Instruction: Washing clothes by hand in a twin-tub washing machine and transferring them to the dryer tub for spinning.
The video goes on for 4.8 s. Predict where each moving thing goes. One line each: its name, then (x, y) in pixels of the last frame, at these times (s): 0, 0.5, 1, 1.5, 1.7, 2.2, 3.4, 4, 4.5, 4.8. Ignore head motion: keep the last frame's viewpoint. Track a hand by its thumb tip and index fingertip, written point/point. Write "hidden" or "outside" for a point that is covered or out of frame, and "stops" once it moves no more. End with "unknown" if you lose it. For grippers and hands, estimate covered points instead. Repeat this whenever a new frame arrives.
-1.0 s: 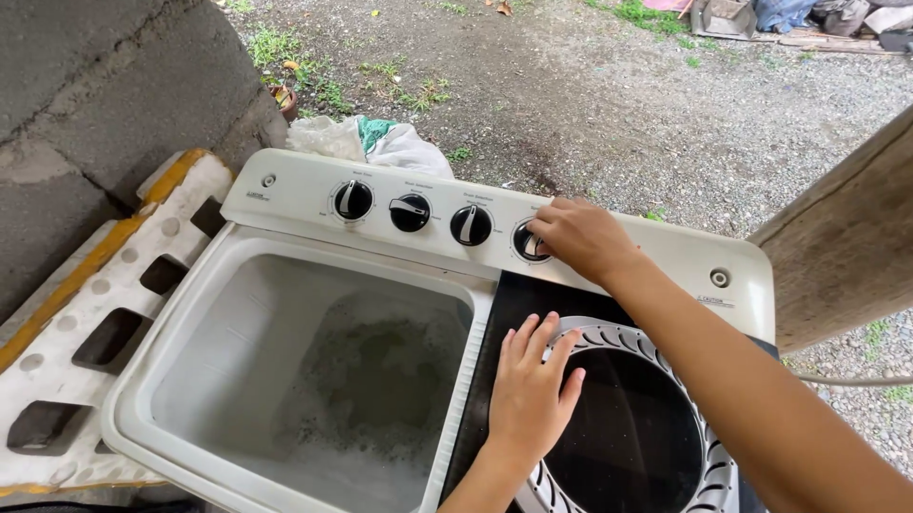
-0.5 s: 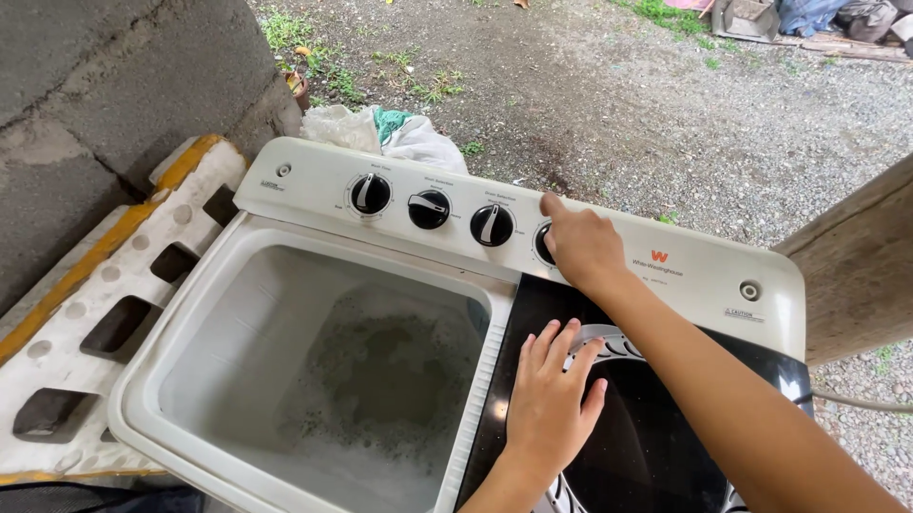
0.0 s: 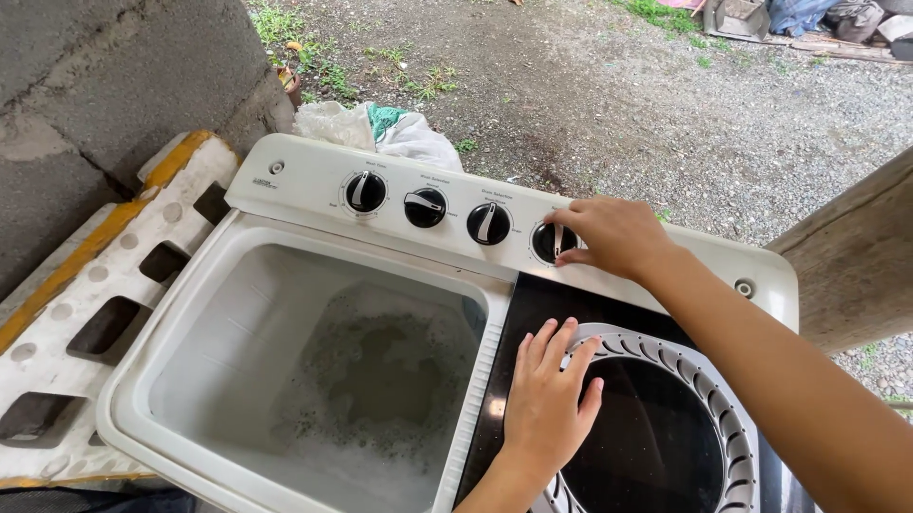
left hand: (598, 381)/(594, 340) (598, 381)/(596, 340) (596, 383)/(594, 340) (586, 375)/(586, 339) (557, 375)/(564, 347) (411, 502)/(422, 480) outside outside/(282, 490) outside/(282, 487) outside
right hand: (560, 265)/(552, 222) (535, 240)/(575, 239) (542, 232)/(585, 243) (603, 320)/(625, 307) (603, 359)/(612, 351) outside/(492, 491) outside outside outside outside

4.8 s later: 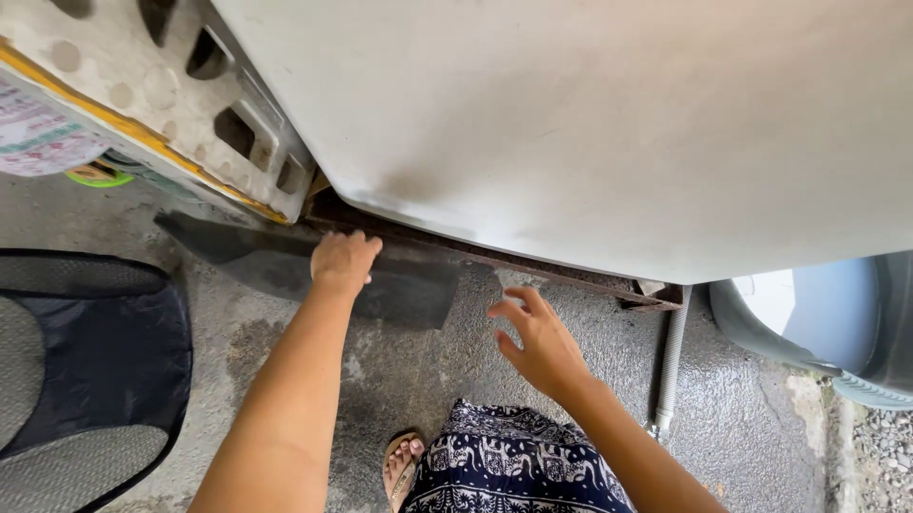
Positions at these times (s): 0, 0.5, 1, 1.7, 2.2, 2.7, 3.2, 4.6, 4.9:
dark translucent wash tub lid: (321, 271) (377, 293) (352, 326) (289, 219) (414, 118) outside outside outside outside
left hand: (365, 274)/(370, 246) (379, 312)/(380, 293) (341, 325)/(336, 304) outside outside unknown
right hand: (494, 335)/(493, 316) (491, 329)/(493, 306) (493, 337)/(499, 323) (517, 278)/(486, 286) (660, 263)/(614, 252) (671, 144)/(661, 118) (579, 68)/(618, 72) (534, 39)/(496, 49) (533, 59)/(486, 82)

